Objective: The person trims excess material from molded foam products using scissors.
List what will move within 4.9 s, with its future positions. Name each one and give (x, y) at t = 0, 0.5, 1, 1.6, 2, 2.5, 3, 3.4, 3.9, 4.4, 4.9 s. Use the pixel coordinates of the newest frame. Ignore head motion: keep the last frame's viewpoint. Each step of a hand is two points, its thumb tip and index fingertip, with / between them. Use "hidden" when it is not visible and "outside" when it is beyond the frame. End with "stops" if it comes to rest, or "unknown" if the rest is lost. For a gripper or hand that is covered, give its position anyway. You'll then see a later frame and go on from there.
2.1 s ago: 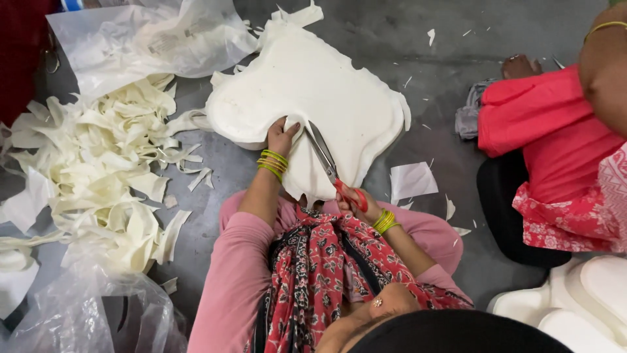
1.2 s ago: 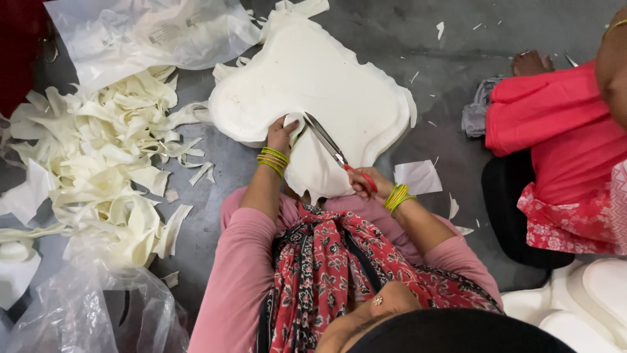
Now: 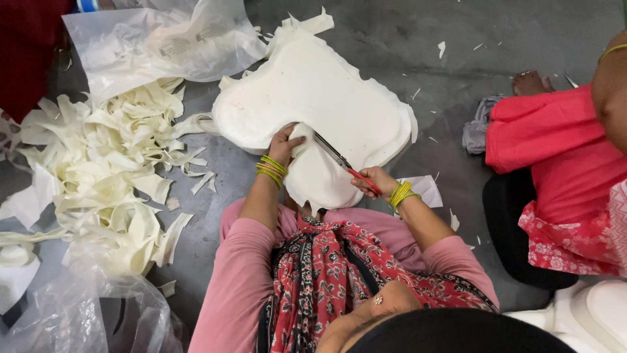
white molded foam cushion: (312, 106) (309, 109) (311, 100) (294, 101) (293, 100) (294, 100) (297, 99) (300, 98) (301, 105) (303, 108) (306, 109)
red-handled scissors: (347, 166) (366, 157) (397, 159) (401, 163) (381, 163) (376, 165) (376, 165) (387, 170) (396, 174) (403, 177) (409, 168)
trimmed foam strip: (301, 134) (193, 126) (199, 135) stops
left hand: (305, 139)/(304, 124) (219, 119)/(189, 129) (294, 159)/(308, 145) (331, 152)/(301, 116) (338, 157)/(309, 118) (342, 160)/(313, 121) (343, 162)/(314, 123) (350, 170)/(328, 127) (357, 180)/(345, 139) (357, 184)/(351, 144) (349, 160)/(322, 124)
right hand: (351, 181)/(358, 186) (371, 175)/(372, 182) (392, 182)/(395, 185) (399, 197)/(417, 179) (380, 197)/(399, 175) (373, 198)/(393, 177) (374, 195)/(396, 181) (384, 198)/(403, 186) (400, 206)/(417, 196) (405, 205)/(422, 200) (401, 200)/(417, 193)

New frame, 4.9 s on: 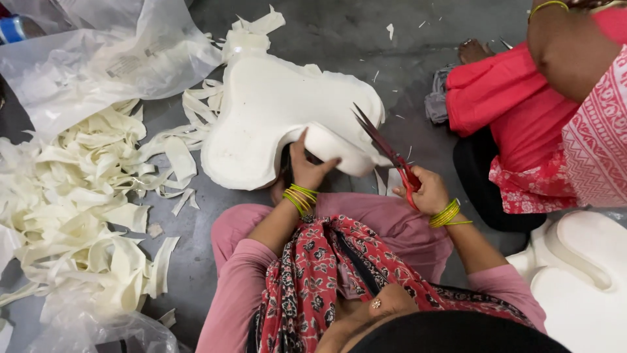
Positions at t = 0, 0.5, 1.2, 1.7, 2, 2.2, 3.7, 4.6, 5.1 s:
white molded foam cushion: (288, 116) (281, 114) (284, 114) (285, 114) (285, 114) (287, 114) (274, 58) (169, 11) (186, 8)
red-handled scissors: (397, 160) (378, 159) (374, 152) (378, 151) (378, 153) (381, 154) (400, 157) (362, 140) (373, 141)
left hand: (337, 160)/(305, 128) (313, 146)/(286, 120) (318, 152)/(292, 123) (317, 149)/(292, 123) (321, 150)/(293, 122) (322, 149)/(295, 122) (284, 112)/(279, 100) (267, 117)/(259, 99) (273, 122)/(270, 108)
right hand: (395, 192)/(409, 182) (383, 187)/(401, 162) (379, 177)/(396, 151) (382, 178)/(400, 153) (381, 179)/(398, 157) (384, 178)/(402, 164) (379, 175)/(390, 172) (339, 173)/(351, 158) (349, 172)/(364, 153)

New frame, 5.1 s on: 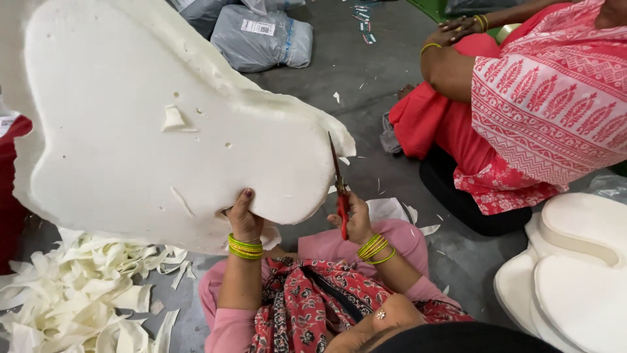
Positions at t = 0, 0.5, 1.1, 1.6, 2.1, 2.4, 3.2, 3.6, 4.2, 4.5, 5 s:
white molded foam cushion: (165, 127) (161, 125) (168, 131) (176, 141) (153, 155) (144, 153) (135, 155) (133, 155) (131, 155) (125, 155) (124, 157)
red-handled scissors: (340, 185) (353, 186) (363, 197) (363, 201) (328, 207) (326, 208) (328, 210) stops
left hand: (250, 192)/(247, 181) (247, 195)/(240, 184) (248, 209)/(238, 192) (246, 220)/(239, 207) (220, 226)/(212, 212) (216, 223)/(207, 211) (210, 220)/(198, 208) (209, 222)/(197, 210) (211, 223)/(202, 214) (209, 224)/(203, 215) (208, 225)/(196, 212)
right hand: (326, 217)/(336, 198) (347, 217)/(359, 207) (362, 226)/(368, 214) (364, 234)/(371, 217) (334, 239)/(338, 227) (332, 242)/(336, 231) (333, 243)/(336, 234) (335, 242)/(335, 232) stops

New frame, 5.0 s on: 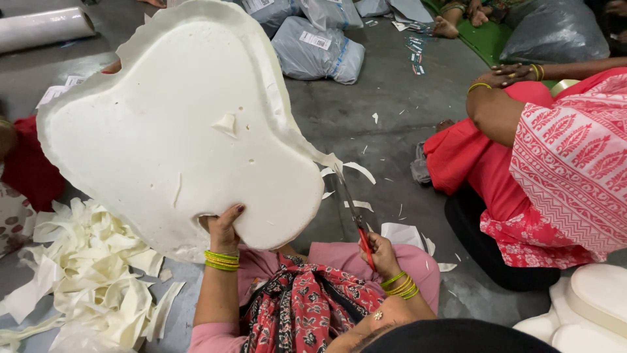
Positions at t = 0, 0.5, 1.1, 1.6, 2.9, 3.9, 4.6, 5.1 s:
white molded foam cushion: (184, 129) (184, 130) (184, 129) (187, 129) (174, 132) (200, 137) (204, 134) (209, 137)
red-handled scissors: (358, 219) (357, 220) (356, 220) (356, 218) (372, 231) (357, 237) (372, 248) (375, 250)
left hand: (242, 208)/(233, 194) (243, 209)/(236, 197) (243, 208)/(236, 196) (245, 209)/(234, 192) (244, 206)/(234, 192) (245, 226)/(238, 206) (250, 224)/(244, 209) (253, 226)/(243, 206)
right hand: (360, 252)/(360, 244) (359, 250)/(359, 244) (359, 253)/(358, 244) (359, 253)/(359, 244) (374, 261)/(371, 255) (351, 271)/(361, 249) (370, 283)/(379, 270) (374, 285)/(379, 264)

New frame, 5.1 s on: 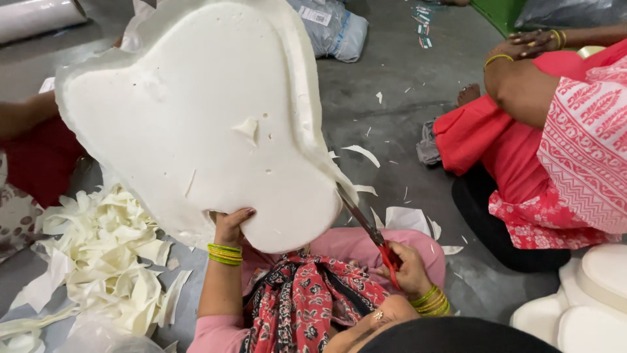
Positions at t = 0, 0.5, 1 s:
white molded foam cushion: (204, 123) (241, 135) (245, 134)
left hand: (251, 214)/(241, 193) (262, 223)/(256, 201) (264, 224)/(256, 197)
right hand: (374, 271)/(380, 250) (366, 261)/(379, 241) (369, 258)/(381, 238)

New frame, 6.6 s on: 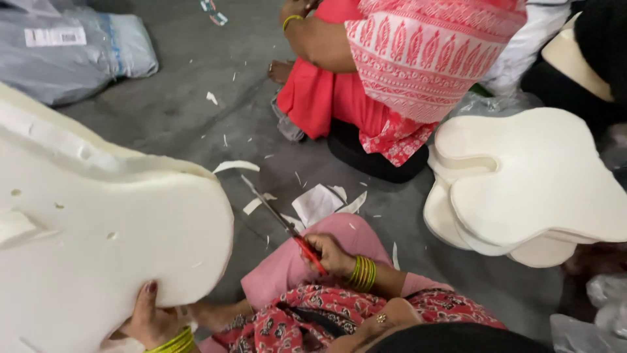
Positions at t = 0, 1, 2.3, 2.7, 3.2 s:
white molded foam cushion: (64, 250) (69, 219) outside outside (6, 219)
left hand: (151, 334)/(118, 325) (164, 278)/(130, 270) (167, 285)/(144, 271) stops
right hand: (306, 267)/(307, 256) (304, 262)/(304, 251) (310, 263)/(307, 239) (315, 261)/(311, 237) (307, 250)/(312, 236)

